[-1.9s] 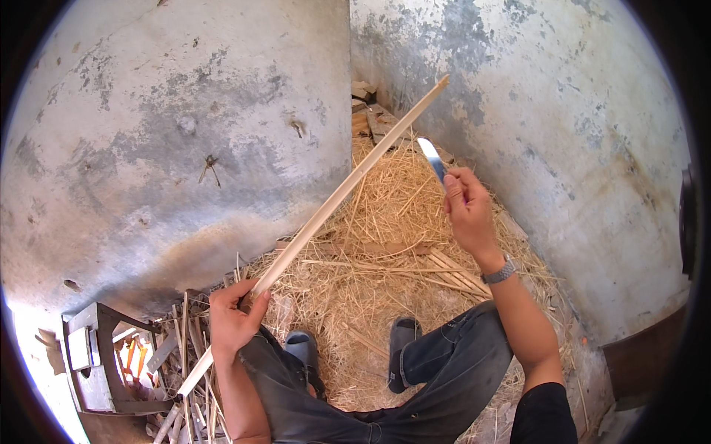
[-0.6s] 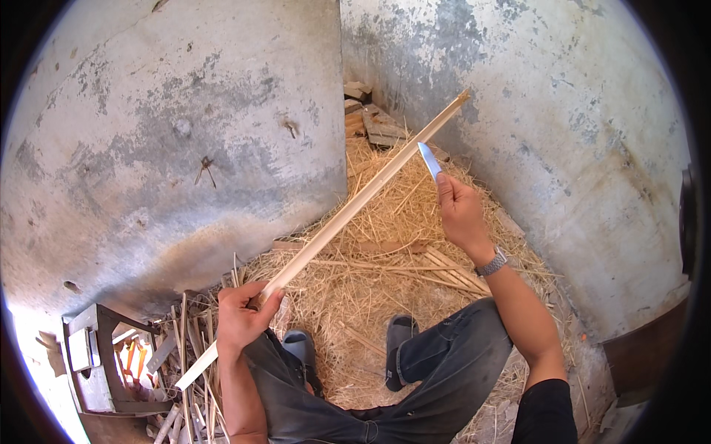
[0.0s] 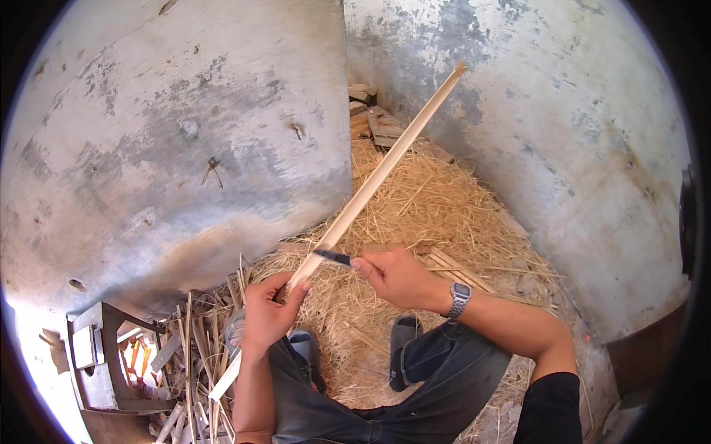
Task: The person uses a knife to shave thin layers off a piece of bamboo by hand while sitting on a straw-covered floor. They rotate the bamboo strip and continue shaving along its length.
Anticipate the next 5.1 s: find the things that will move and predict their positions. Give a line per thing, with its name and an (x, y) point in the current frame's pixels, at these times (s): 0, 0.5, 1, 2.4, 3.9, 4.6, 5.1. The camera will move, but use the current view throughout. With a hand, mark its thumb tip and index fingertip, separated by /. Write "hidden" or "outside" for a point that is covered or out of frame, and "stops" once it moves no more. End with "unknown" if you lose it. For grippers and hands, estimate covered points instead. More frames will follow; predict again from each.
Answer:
long pale bamboo strip: (352, 210) (344, 218) (358, 224) (350, 215) (356, 203) (349, 201) (363, 208)
knife with pink handle: (351, 262) (440, 175) (444, 177) (368, 245) (373, 237) (355, 248) (368, 237)
left hand: (307, 284)/(300, 279) (303, 286)/(291, 276) (308, 288)/(298, 277) (312, 286)/(303, 279) (319, 297)/(312, 286) (316, 295)/(311, 285) (324, 294)/(317, 284)
right hand: (357, 261)/(371, 271) (442, 181)/(429, 186) (444, 183)/(441, 156) (375, 251)/(357, 229) (376, 245)/(389, 253) (361, 254)/(370, 265) (348, 251)/(367, 254)

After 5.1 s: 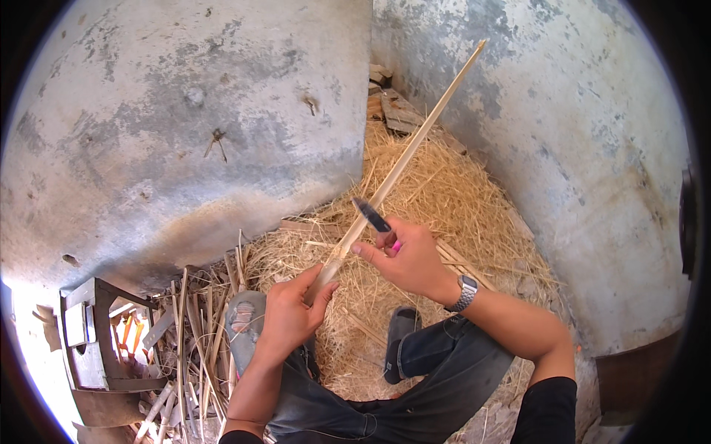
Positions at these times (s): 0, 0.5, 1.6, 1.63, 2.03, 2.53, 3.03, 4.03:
long pale bamboo strip: (380, 195) (366, 189) (367, 191) (367, 187) (368, 190) (382, 202) (380, 207) (443, 154)
knife with pink handle: (384, 229) (397, 207) (367, 240) (372, 231) (357, 270) (376, 243) (374, 246) (473, 190)
left hand: (331, 285)/(324, 274) (321, 282)/(315, 272) (323, 283)/(318, 275) (324, 282)/(319, 273) (325, 284)/(320, 275) (338, 285)/(330, 268) (335, 287)/(329, 273) (340, 264)/(317, 222)
right hand: (362, 242)/(381, 247) (398, 207)/(410, 231) (372, 243)/(382, 257) (375, 237)/(383, 251) (358, 272)/(380, 291) (353, 256)/(359, 258) (364, 263)/(367, 255) (441, 187)/(430, 185)

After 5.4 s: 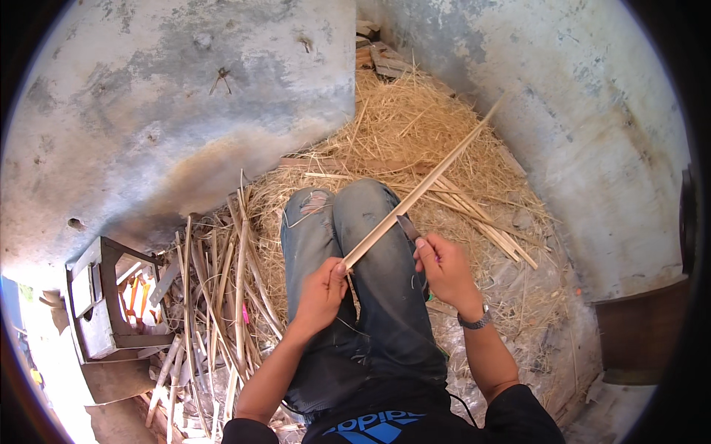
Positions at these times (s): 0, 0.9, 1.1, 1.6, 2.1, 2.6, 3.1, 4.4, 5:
long pale bamboo strip: (437, 174) (411, 160) (415, 147) (410, 146) (408, 149) (419, 154) (411, 157) (416, 158) (465, 196)
knife with pink handle: (416, 236) (393, 248) (385, 262) (391, 261) (388, 249) (394, 281) (395, 244) (382, 269) (401, 285)
left hand: (343, 264)/(349, 275) (348, 268)/(360, 282) (347, 263)/(363, 279) (350, 269)/(363, 280) (360, 270)/(362, 280) (353, 268)/(364, 282) (352, 264)/(370, 283) (361, 272)/(368, 282) (355, 263)/(369, 285)
right hand: (420, 240)/(420, 256) (391, 247)/(405, 262) (386, 260)/(402, 274) (392, 264)/(408, 284) (369, 259)/(382, 265) (374, 288)/(383, 287) (398, 243)/(407, 259) (366, 280)/(388, 285) (379, 304)/(399, 302)

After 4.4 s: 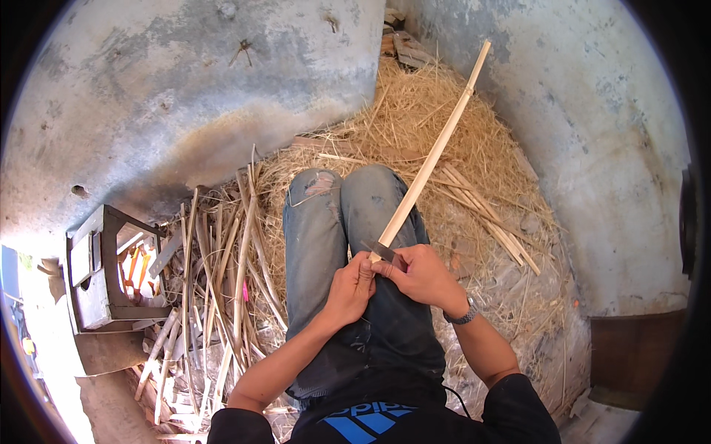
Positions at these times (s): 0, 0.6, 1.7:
long pale bamboo strip: (438, 149) (482, 193) (437, 158)
knife with pink handle: (393, 258) (412, 276) (403, 257)
left hand: (371, 259)/(377, 269) (365, 249)/(377, 272) (364, 266)/(366, 282)
right hand: (376, 267)/(397, 274) (388, 293)/(407, 292) (404, 258)/(414, 275)

